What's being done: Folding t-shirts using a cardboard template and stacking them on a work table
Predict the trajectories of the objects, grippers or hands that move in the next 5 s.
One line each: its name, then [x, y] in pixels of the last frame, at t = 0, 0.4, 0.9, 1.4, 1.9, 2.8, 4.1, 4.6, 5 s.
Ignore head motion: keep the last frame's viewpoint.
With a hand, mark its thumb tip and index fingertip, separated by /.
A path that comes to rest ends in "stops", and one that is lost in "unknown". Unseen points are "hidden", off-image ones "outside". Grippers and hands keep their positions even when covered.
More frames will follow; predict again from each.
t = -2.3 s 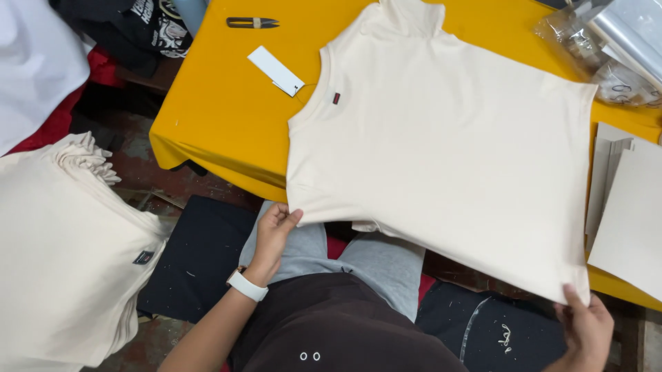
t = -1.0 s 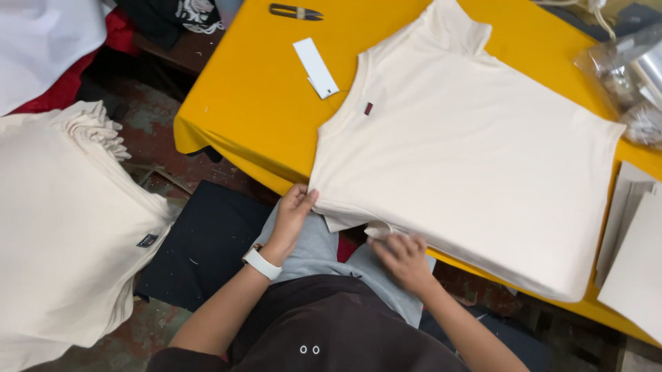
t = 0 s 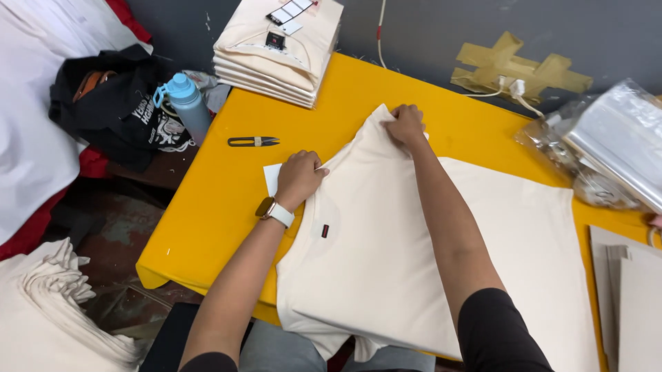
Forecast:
cream t-shirt: [414, 248] [408, 245] [406, 242] [412, 238] [412, 235] [427, 240] [426, 259] [440, 280] [440, 280]
cardboard template sheet: [641, 315] [641, 315] [641, 315] [641, 315] [641, 315] [641, 315] outside outside [404, 274]
left hand: [323, 172]/[318, 168] [301, 159]/[301, 157] [337, 155]/[337, 142] [357, 170]/[345, 141] [365, 110]/[361, 102] [324, 187]/[317, 160] [315, 145]/[310, 136] [309, 121]/[307, 118] [353, 281]/[354, 248]
right hand: [383, 120]/[395, 110] [372, 99]/[379, 97] [368, 101]/[376, 98] [404, 118]/[409, 109] [406, 131]/[414, 117] [482, 297]/[492, 266] outside outside [448, 324]/[457, 301]

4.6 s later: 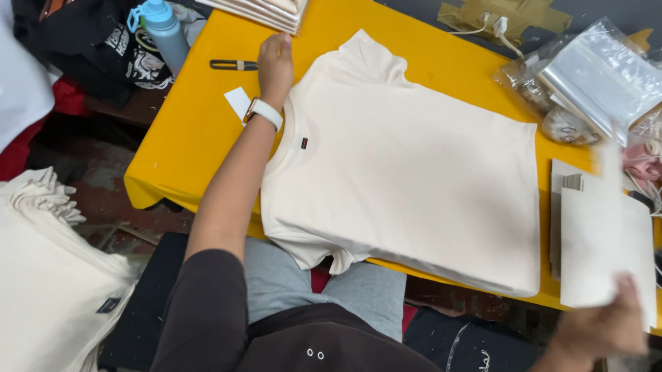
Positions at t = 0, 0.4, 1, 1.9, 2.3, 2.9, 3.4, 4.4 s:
cream t-shirt: [403, 170] [403, 170] [403, 170] [403, 170] [403, 170] [407, 168] [416, 164] [418, 159]
cardboard template sheet: [610, 222] [379, 192] [335, 155] [329, 151] stops
left hand: [293, 42]/[291, 43] [333, 195]/[334, 165] [281, 161]/[278, 141] [273, 171]/[262, 172] [293, 275]/[290, 243] [316, 284]/[319, 264] [335, 125]/[330, 130] [330, 125]/[322, 133]
right hand: [611, 288]/[610, 276] [416, 225]/[425, 207] [357, 127]/[357, 113] [318, 207]/[303, 166] [317, 204]/[302, 165] [324, 201]/[306, 171] [338, 178]/[325, 154] [546, 238]/[544, 224]

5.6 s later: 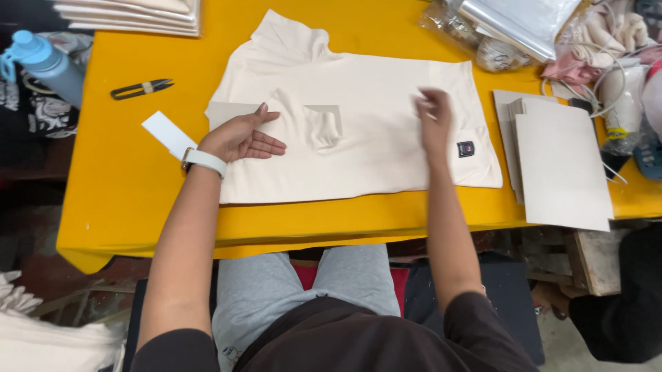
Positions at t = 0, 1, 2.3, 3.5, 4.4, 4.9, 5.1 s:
cream t-shirt: [352, 129] [355, 123] [357, 152] [353, 151] [367, 150] [352, 149] [350, 153]
left hand: [265, 101]/[277, 114] [272, 110]/[274, 111] [275, 128]/[276, 124] [181, 67]/[179, 75] [315, 146]/[292, 114] stops
right hand: [414, 102]/[422, 93] [481, 120]/[486, 114] [291, 138]/[294, 127] [282, 210]/[296, 205] [306, 213]/[309, 202] [518, 103]/[513, 109] [511, 145]/[509, 140]

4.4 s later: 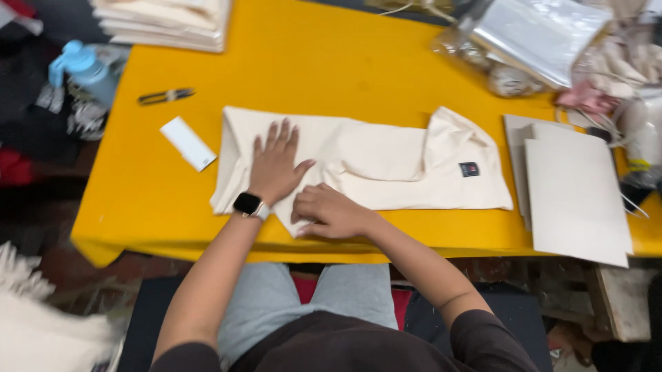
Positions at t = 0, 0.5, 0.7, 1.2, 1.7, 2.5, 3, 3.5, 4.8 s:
cream t-shirt: [362, 165] [358, 166] [356, 171] [359, 166] [355, 169] [347, 175] [358, 173] [358, 173] [346, 159]
left hand: [316, 159]/[297, 128] [317, 162]/[296, 130] [318, 162]/[298, 130] [283, 155]/[293, 138] [281, 139]/[274, 112] [272, 146]/[272, 134] [216, 146]/[205, 140] [207, 178]/[191, 173] [310, 169]/[307, 143]
right hand: [300, 223]/[305, 213] [523, 130]/[519, 135] [517, 172]/[515, 166] [426, 154]/[426, 142] [344, 140]/[345, 119] [328, 135]/[315, 125] [259, 172]/[254, 142] [260, 171]/[257, 141] [449, 123]/[470, 101]

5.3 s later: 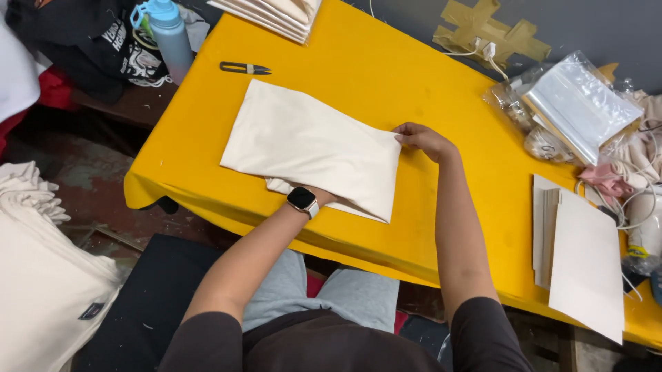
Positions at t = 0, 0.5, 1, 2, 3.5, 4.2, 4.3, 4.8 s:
cream t-shirt: [316, 148] [392, 187] [387, 181] [403, 178] [439, 132] [444, 176] [434, 188] [433, 184]
left hand: [352, 161]/[356, 144] [341, 158]/[349, 152] [357, 124]/[346, 121] [381, 181]/[383, 152] [404, 55]/[389, 37] [388, 225]/[400, 218] [390, 234]/[410, 232] [401, 206]/[404, 202]
right hand: [397, 135]/[395, 133] [448, 223]/[447, 223] [414, 139]/[418, 137] [424, 216]/[431, 195] [495, 89]/[514, 95] [415, 250]/[415, 236] [409, 254]/[408, 242] [402, 251]/[403, 241]

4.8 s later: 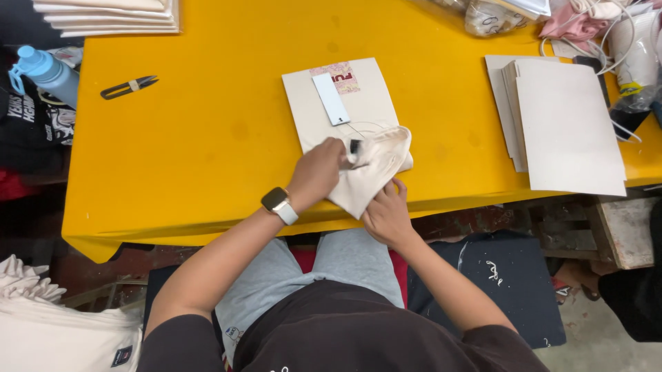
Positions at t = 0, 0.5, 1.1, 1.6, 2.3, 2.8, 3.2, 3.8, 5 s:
cream t-shirt: [349, 129] [339, 110] [333, 111] [337, 110] [336, 112] [339, 112] stops
left hand: [339, 163]/[342, 156] [341, 154]/[337, 157] [374, 190]/[378, 182] [389, 149]/[383, 151] [391, 142]/[386, 127] [315, 177]/[309, 174] [302, 187]/[302, 177] [306, 185]/[301, 178] [312, 188]/[311, 178]
right hand: [362, 205]/[361, 194] [323, 168]/[333, 165] [371, 149]/[369, 136] [403, 134]/[402, 133] [405, 156]/[402, 160] [325, 177]/[321, 170] [320, 161]/[326, 153] [334, 176]/[335, 174] [358, 173]/[356, 171]

